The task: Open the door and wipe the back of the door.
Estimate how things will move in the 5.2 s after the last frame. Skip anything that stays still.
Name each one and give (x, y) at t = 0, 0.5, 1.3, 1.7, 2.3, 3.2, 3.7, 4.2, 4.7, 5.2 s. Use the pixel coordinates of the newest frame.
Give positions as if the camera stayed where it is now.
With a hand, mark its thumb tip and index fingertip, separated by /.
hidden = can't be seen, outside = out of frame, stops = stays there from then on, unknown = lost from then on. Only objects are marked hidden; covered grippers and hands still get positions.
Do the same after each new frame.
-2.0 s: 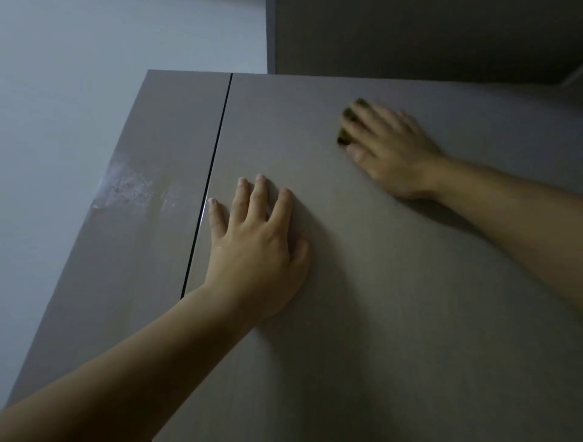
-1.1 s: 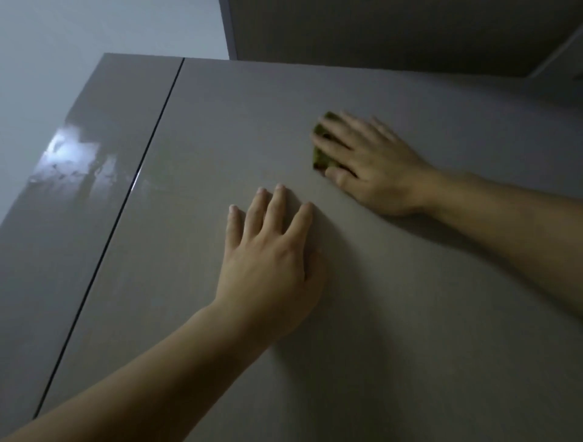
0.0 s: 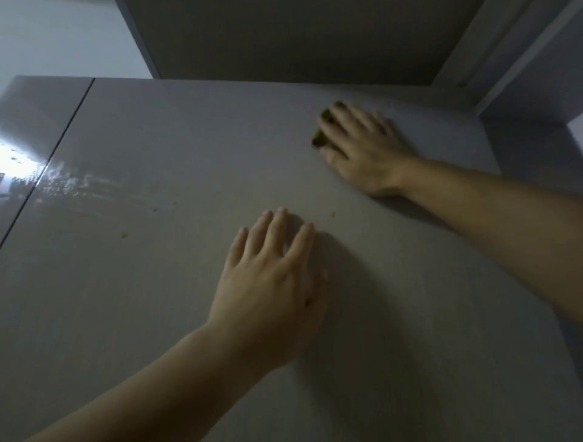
green and orange cleaning cloth: (330, 127) (415, 114) (436, 136) (447, 171) (372, 283) (316, 236) (455, 234) (444, 385) (311, 262) (238, 232)
left hand: (327, 270)/(312, 221) (336, 283)/(306, 246) (366, 283)/(333, 238) (365, 283)/(333, 236) (314, 307)/(292, 251) (265, 342)/(242, 293) (343, 396)/(310, 325) (341, 402)/(311, 325) (217, 362)/(203, 298) (169, 353)/(163, 294)
right hand: (322, 145)/(322, 114) (402, 129)/(404, 104) (432, 153)/(424, 124) (443, 200)/(426, 160) (377, 330)/(352, 275) (322, 267)/(303, 224) (440, 265)/(442, 226) (444, 441)/(420, 362) (307, 298)/(301, 247) (230, 271)/(234, 221)

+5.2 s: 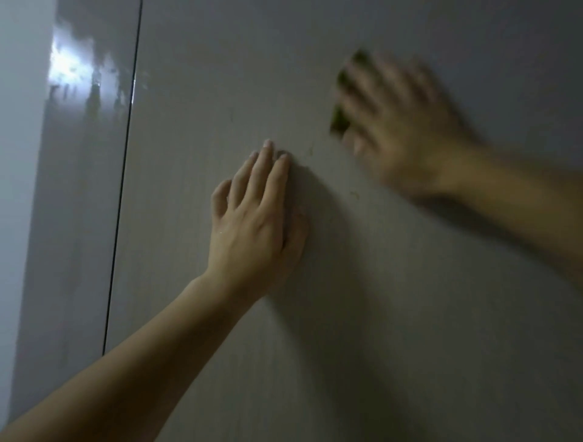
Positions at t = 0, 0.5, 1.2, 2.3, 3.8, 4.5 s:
green and orange cleaning cloth: (351, 95) (272, 145) (181, 127) (60, 66) (166, 143) (59, 195)
left hand: (300, 205)/(281, 160) (241, 204)/(227, 161) (134, 187)/(129, 147) (94, 262)/(86, 219) (92, 293)/(73, 248) (83, 322)/(56, 281)
right hand: (346, 136)/(341, 85) (277, 181)/(256, 143) (176, 164)/(170, 123) (49, 96)/(49, 57) (155, 177)/(165, 135) (61, 222)/(49, 188)

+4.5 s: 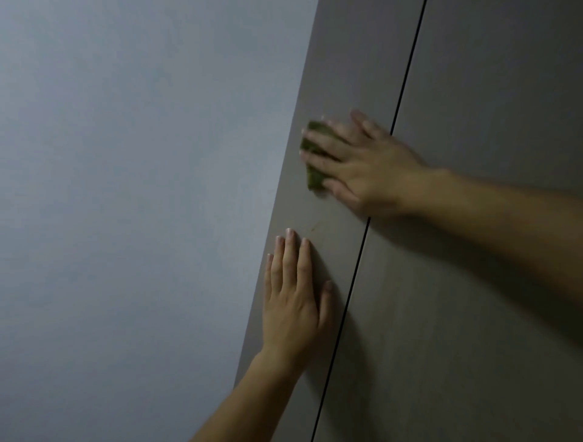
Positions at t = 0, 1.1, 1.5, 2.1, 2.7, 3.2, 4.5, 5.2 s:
green and orange cleaning cloth: (321, 156) (505, 189) (562, 225) outside outside outside outside outside
left hand: (327, 279)/(301, 237) (406, 300)/(387, 247) (473, 308)/(457, 250) (486, 305)/(459, 249) (567, 329)/(555, 264) outside outside outside
right hand: (325, 183)/(304, 148) (501, 223)/(492, 175) (564, 258)/(547, 206) outside outside outside outside outside

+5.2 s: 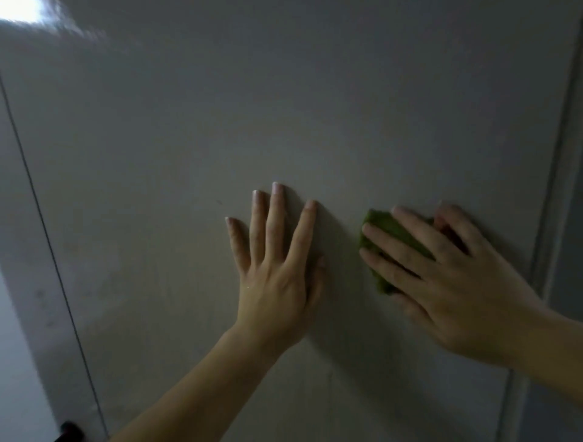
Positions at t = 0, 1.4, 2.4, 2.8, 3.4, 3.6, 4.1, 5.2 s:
green and orange cleaning cloth: (400, 248) (335, 189) (235, 264) (207, 263) (141, 191) (145, 271) (78, 210) (43, 281)
left hand: (318, 254)/(304, 200) (274, 299)/(247, 249) (171, 273)/(151, 230) (141, 272)/(123, 230) (102, 270)/(82, 233) (88, 272)/(71, 235) (56, 279)/(33, 245) (64, 346)/(44, 313)
right hand: (392, 284)/(369, 233) (325, 232)/(314, 177) (241, 296)/(215, 258) (212, 292)/(188, 257) (140, 230)/(122, 185) (148, 296)/(129, 266) (82, 240)/(61, 205) (45, 304)/(37, 279)

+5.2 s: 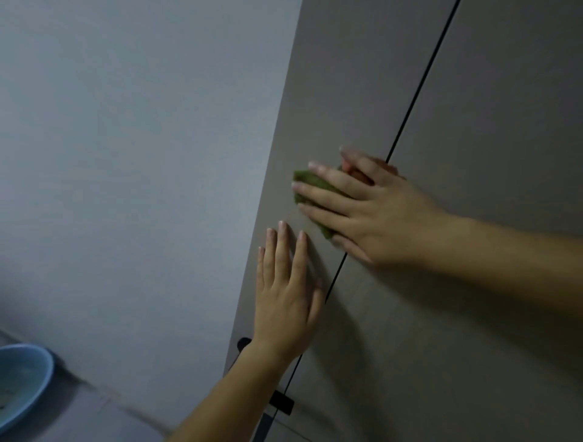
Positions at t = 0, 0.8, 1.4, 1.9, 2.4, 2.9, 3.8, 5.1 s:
green and orange cleaning cloth: (326, 195) (403, 248) (553, 196) outside outside outside outside outside
left hand: (319, 279)/(300, 232) (347, 261)/(319, 220) (389, 263)/(361, 210) (476, 287)/(480, 225) outside outside outside (529, 424)/(539, 375)
right hand: (333, 227)/(309, 188) (404, 276)/(385, 232) (509, 239)/(524, 178) (565, 312)/(582, 255) outside outside outside outside

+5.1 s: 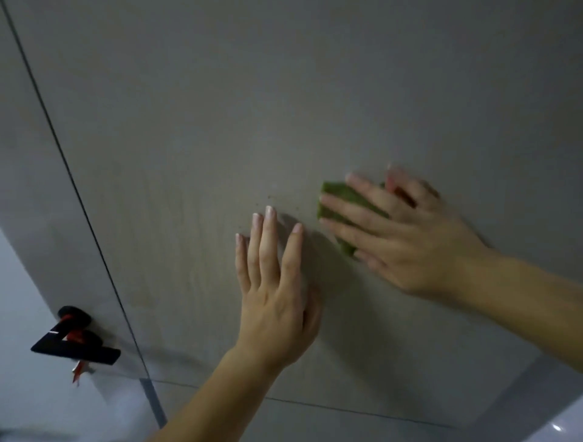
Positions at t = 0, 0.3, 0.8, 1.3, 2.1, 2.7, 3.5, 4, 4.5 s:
green and orange cleaning cloth: (353, 211) (406, 214) (407, 320) (433, 341) (444, 332) (398, 232) (262, 222) (168, 211) (76, 205)
left hand: (309, 278)/(293, 226) (356, 307)/(352, 264) (373, 346)/(370, 309) (378, 345)/(371, 309) (373, 347)/(368, 310) (304, 324)/(287, 286) (253, 322)/(225, 284) (196, 317)/(165, 281) (188, 314)/(164, 279)
right hand: (358, 235)/(328, 199) (391, 255)/(384, 205) (398, 342)/(393, 311) (428, 355)/(416, 328) (429, 352)/(426, 318) (360, 267)/(371, 200) (250, 249)/(235, 197) (161, 243)/(137, 183) (76, 235)/(48, 184)

